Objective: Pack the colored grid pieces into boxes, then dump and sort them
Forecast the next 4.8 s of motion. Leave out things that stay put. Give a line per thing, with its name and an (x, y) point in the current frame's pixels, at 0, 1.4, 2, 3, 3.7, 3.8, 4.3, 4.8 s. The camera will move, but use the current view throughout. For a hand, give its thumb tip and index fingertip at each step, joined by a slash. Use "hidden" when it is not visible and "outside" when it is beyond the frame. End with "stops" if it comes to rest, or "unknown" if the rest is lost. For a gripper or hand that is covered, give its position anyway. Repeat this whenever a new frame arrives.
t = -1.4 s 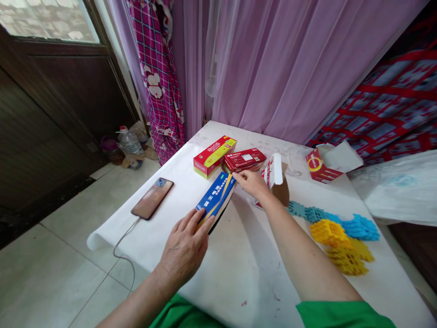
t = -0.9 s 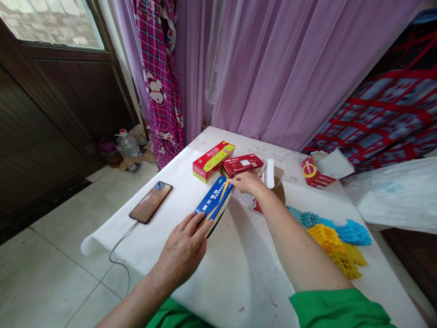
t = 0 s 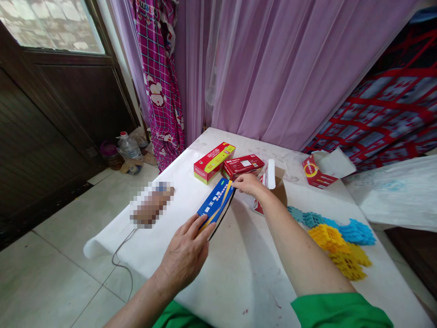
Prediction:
blue cardboard box: (216, 203) (215, 204) (209, 203) (215, 148) (225, 141) stops
left hand: (204, 240)/(215, 224) (207, 241)/(217, 222) (191, 223)/(179, 197) (207, 166)/(185, 144) (213, 168)/(201, 157) (214, 176)/(203, 164) (249, 201)/(242, 188) (259, 202)/(253, 197)
right hand: (230, 184)/(234, 190) (218, 201)/(214, 192) (250, 228)/(241, 222) (253, 233)/(244, 232) (253, 234)/(246, 231) (252, 234)/(246, 231) (264, 233)/(258, 228) (272, 243)/(267, 238)

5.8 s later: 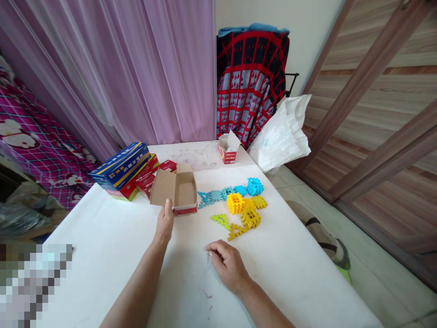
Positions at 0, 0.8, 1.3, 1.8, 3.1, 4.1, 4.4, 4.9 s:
open red cardboard box with brown interior: hidden (182, 194) (186, 203) (186, 212) (182, 207) (183, 212) stops
right hand: (212, 253)/(205, 253) (191, 208)/(189, 205) (185, 227)/(186, 231) (185, 241)/(185, 244) (218, 225)/(216, 213) (249, 222)/(259, 212) stops

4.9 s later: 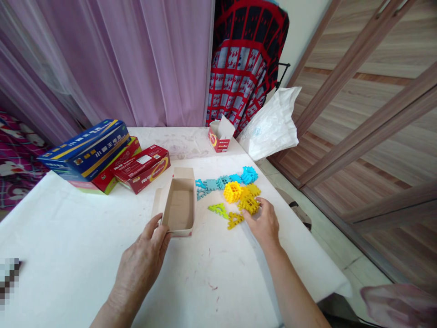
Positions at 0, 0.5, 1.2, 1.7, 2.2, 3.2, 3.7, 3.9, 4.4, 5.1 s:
lime green triangular grid piece: (219, 210) (216, 209) (187, 187) hidden hidden (177, 196) stops
stack of yellow square grid pieces: (249, 204) (250, 205) (250, 205) (250, 205) (250, 205) (249, 204) (255, 197) (220, 193) (178, 207) (178, 215)
left hand: (166, 231)/(166, 232) (167, 233)/(167, 233) (171, 233)/(171, 234) (177, 233)/(176, 229) (176, 234)/(176, 229) (175, 233)/(175, 228) stops
right hand: (246, 209)/(255, 198) (219, 214)/(222, 212) (193, 193)/(195, 193) unknown

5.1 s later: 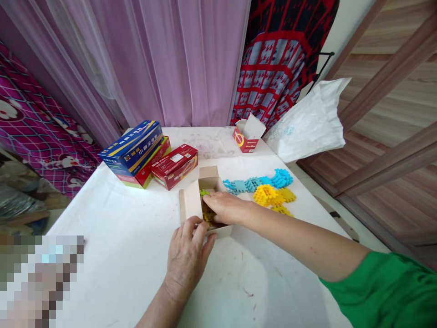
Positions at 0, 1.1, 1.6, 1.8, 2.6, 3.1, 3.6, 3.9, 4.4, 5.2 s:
yellow square grid piece: (281, 210) (281, 210) (281, 210) (281, 210) (281, 210) (284, 211) (296, 208) (226, 193) (210, 204) (213, 209)
right hand: (214, 218)/(207, 207) (217, 213)/(209, 202) (214, 211)/(208, 198) (216, 208)/(210, 202) (298, 205)/(293, 202) (279, 215)/(283, 210) (291, 213)/(286, 199) (228, 201)/(220, 187) (211, 196)/(207, 191) (214, 202)/(215, 205)

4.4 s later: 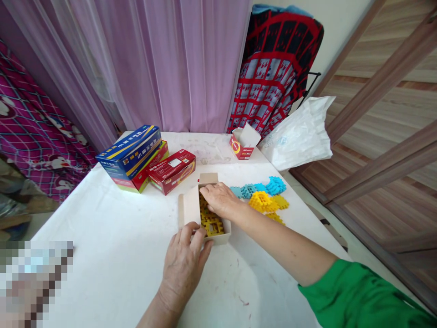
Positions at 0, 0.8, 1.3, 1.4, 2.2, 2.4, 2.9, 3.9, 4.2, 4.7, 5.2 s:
right hand: (208, 202)/(204, 196) (211, 207)/(211, 211) (213, 216)/(212, 219) (213, 217)/(213, 219) (220, 219)/(217, 224) (219, 228)/(217, 232) (218, 210)/(218, 214) (215, 200)/(215, 203) (213, 200)/(213, 202) stops

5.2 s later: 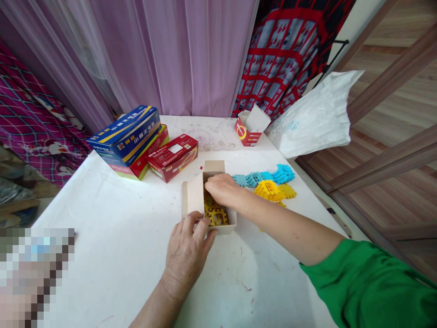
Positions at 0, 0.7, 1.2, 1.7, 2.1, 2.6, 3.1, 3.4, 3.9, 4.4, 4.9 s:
yellow square grid piece: (212, 202) (213, 202) (212, 201) (213, 197) (214, 193) (214, 193) (214, 193) (214, 193) hidden hidden hidden
yellow triangular grid piece: (264, 227) (264, 227) (264, 227) (264, 227) (264, 227) (273, 226) (267, 225) (253, 203) (210, 197) (213, 194) (211, 205)

